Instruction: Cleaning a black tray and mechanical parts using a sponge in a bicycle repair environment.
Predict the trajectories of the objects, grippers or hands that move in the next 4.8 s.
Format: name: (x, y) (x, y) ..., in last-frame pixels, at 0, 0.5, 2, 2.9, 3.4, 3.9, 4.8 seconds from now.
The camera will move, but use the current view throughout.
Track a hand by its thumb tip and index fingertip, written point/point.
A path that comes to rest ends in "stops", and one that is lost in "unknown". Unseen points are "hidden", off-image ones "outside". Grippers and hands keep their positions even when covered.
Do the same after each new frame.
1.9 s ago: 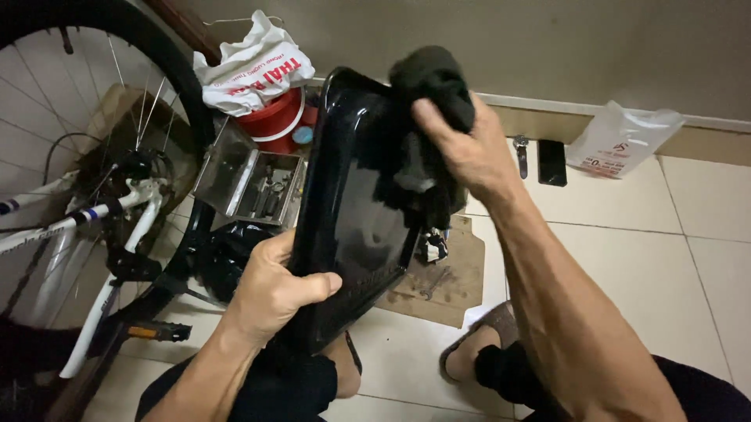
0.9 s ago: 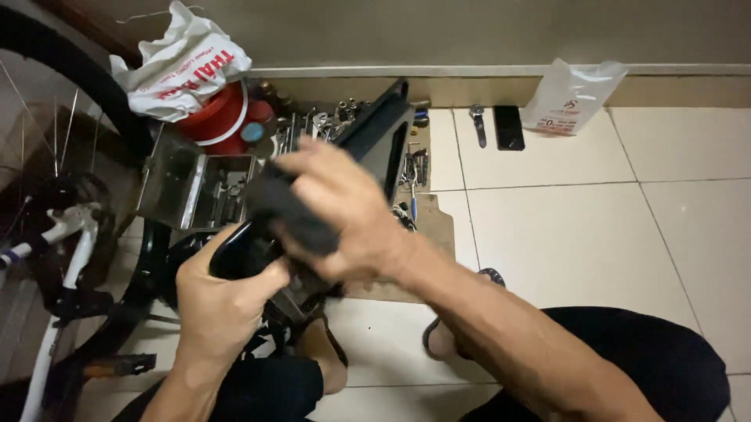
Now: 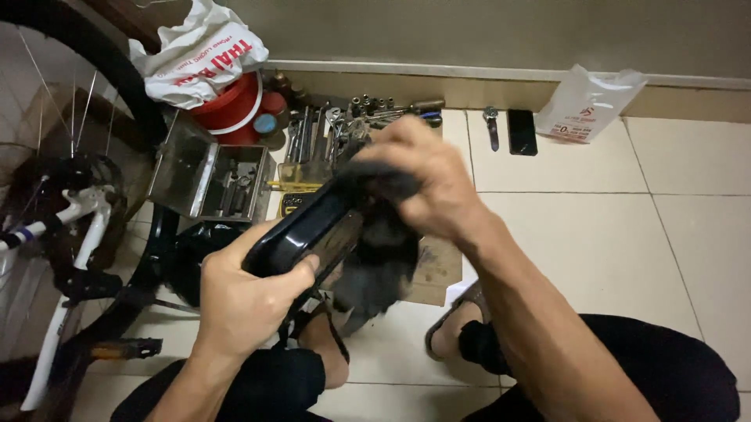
black baking tray: (311, 240) (328, 236) (371, 239) (368, 236) (364, 235) (353, 248) (377, 239)
dark grey cloth: (378, 234) (387, 185) (458, 185) (421, 218) (420, 231) (471, 241) (456, 200)
left hand: (310, 260)/(307, 237) (305, 260)/(301, 253) (351, 262)/(332, 267) (351, 263)/(338, 278) (338, 272)/(328, 271) (302, 257)/(290, 240) (373, 251)/(329, 257)
right hand: (368, 183)/(351, 168) (394, 176)/(380, 148) (435, 178)/(440, 152) (437, 203)/(417, 182) (435, 197)/(424, 176) (455, 218)/(449, 206) (422, 232)/(430, 168)

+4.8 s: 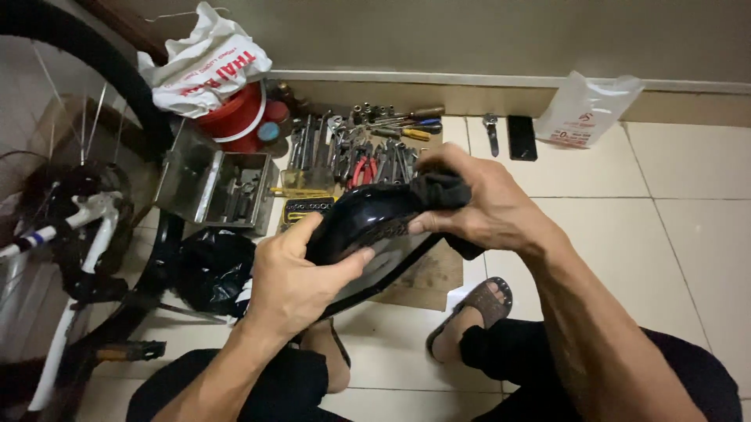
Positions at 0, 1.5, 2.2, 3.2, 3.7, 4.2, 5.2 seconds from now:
black baking tray: (370, 240) (326, 235) (336, 231) (405, 231) (337, 239) (372, 220) (419, 219)
dark grey cloth: (446, 202) (387, 208) (463, 188) (498, 153) (404, 196) (445, 237) (565, 204)
left hand: (366, 252)/(323, 258) (317, 252)/(299, 235) (292, 250)/(274, 235) (365, 265)/(340, 230) (339, 253)/(294, 263) (332, 264)/(285, 269) (311, 221)/(303, 224)
right hand: (413, 233)/(421, 171) (365, 189)/(379, 183) (500, 147)/(471, 147) (465, 178)/(466, 144) (373, 196)/(372, 157) (478, 176)/(457, 190) (524, 217)/(509, 181)

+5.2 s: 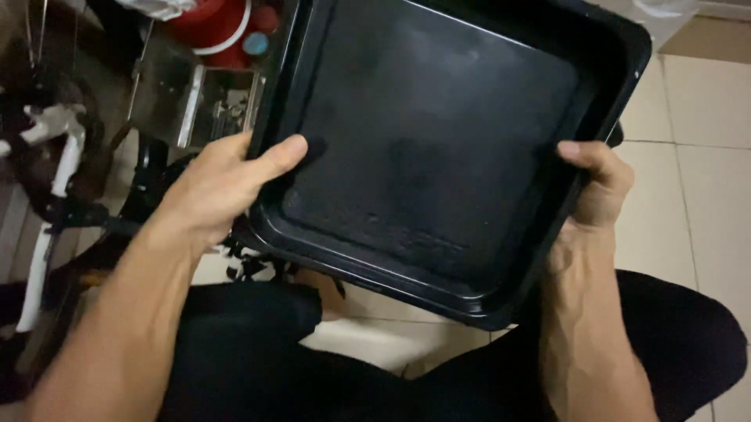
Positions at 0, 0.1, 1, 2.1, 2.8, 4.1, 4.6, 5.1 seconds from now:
black baking tray: (434, 147) (428, 153) (400, 98) (369, 74) (343, 79) (344, 66) (369, 59) (399, 96)
dark grey cloth: (615, 135) (608, 130) (426, 185) (337, 227) (313, 245) (446, 142) (315, 238) (298, 106)
left hand: (305, 141)/(297, 148) (289, 129)/(304, 164) (306, 113)/(316, 152) (289, 124)/(299, 132) (281, 125)/(283, 135) (236, 100)/(254, 98) (215, 96)/(283, 143) (225, 108)/(280, 158)
right hand: (561, 149)/(547, 105) (559, 143)/(552, 102) (380, 221)/(427, 145) (340, 226)/(351, 188) (323, 234)/(315, 216) (455, 156)/(460, 139) (333, 239)/(298, 195) (300, 64)/outside

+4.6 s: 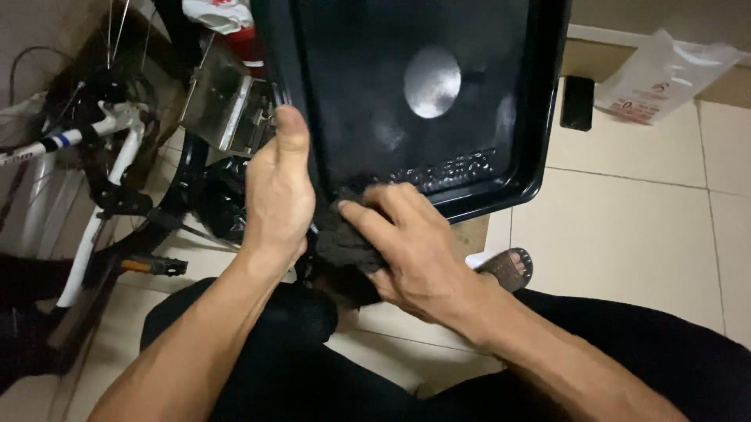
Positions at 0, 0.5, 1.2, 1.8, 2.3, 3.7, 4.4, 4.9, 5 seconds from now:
black baking tray: (422, 88) (446, 123) (429, 130) (393, 116) (319, 152) (278, 150) (334, 135) (363, 132) (372, 133)
dark grey cloth: (350, 246) (358, 124) (365, 124) (339, 211) (451, 219) (414, 271) stops
black and cream rag: hidden hidden hidden hidden (423, 189) (439, 177) (371, 93) (401, 35) (404, 35)
left hand: (285, 109)/(332, 156) (292, 120)/(327, 169) (301, 131)/(299, 190) (307, 127)/(291, 181) (276, 130)/(260, 162) (211, 136)/(218, 151) (263, 134)/(278, 158) (296, 144)/(302, 174) (303, 147)/(309, 176)
right hand: (369, 249)/(343, 204) (362, 87)/(344, 29) (364, 108)/(349, 58) (345, 227)/(334, 196) (449, 190)/(453, 195) (445, 184)/(452, 173) (374, 109)/(385, 93) (407, 83)/(427, 52) (397, 92)/(419, 50)

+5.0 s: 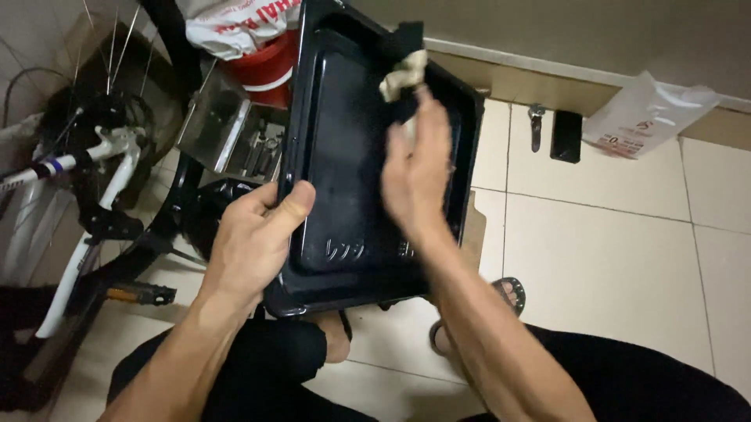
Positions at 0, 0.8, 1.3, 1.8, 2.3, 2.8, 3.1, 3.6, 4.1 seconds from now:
black baking tray: (373, 170) (417, 195) (390, 173) (404, 170) (428, 194) (403, 233) (387, 207) (382, 177) (363, 149)
black and cream rag: (405, 76) (364, 99) (491, 116) (519, 155) (550, 79) (415, 112) (517, 92) (509, 160) (499, 221)
left hand: (305, 183)/(310, 209) (342, 207)/(327, 235) (319, 193)/(328, 201) (349, 203)/(340, 210) (304, 208)/(325, 164) (348, 226)/(338, 221) (327, 209)/(322, 212) (326, 189)/(326, 192) (302, 174)/(306, 173)
right hand: (396, 127)/(419, 89) (343, 97)/(349, 59) (498, 109)/(497, 98) (479, 165)/(497, 152) (521, 126)/(538, 79) (380, 126)/(417, 55) (522, 117)/(522, 80) (500, 195)/(507, 158) (488, 226)/(512, 216)

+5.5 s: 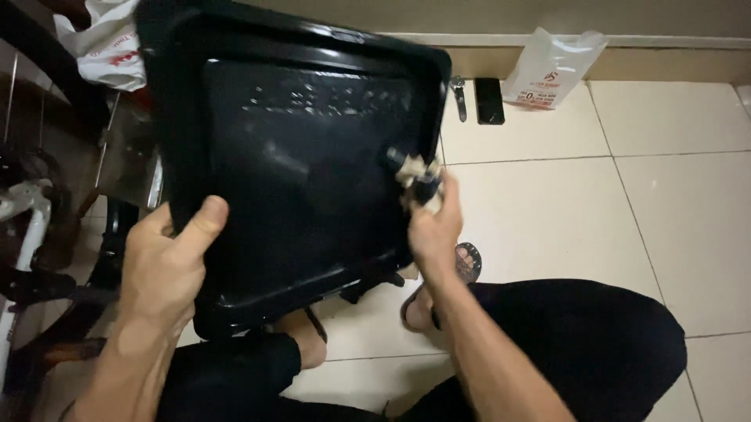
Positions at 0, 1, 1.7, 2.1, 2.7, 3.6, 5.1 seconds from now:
black baking tray: (305, 170) (257, 133) (310, 169) (313, 170) (317, 181) (319, 174) (325, 154)
black and cream rag: (418, 179) (400, 204) (266, 186) (389, 75) (275, 92) (214, 127) (470, 178)
left hand: (220, 201)/(222, 230) (168, 167)/(197, 184) (210, 193)/(236, 220) (233, 197)/(249, 222) (241, 203)/(255, 219) (209, 205)/(244, 218) (235, 110)/(249, 141)
right hand: (408, 188)/(430, 165) (384, 230)/(409, 219) (276, 247)/(272, 149) (382, 85)/(400, 72) (256, 126)/(260, 78) (222, 168)/(208, 165) (461, 185)/(446, 168)

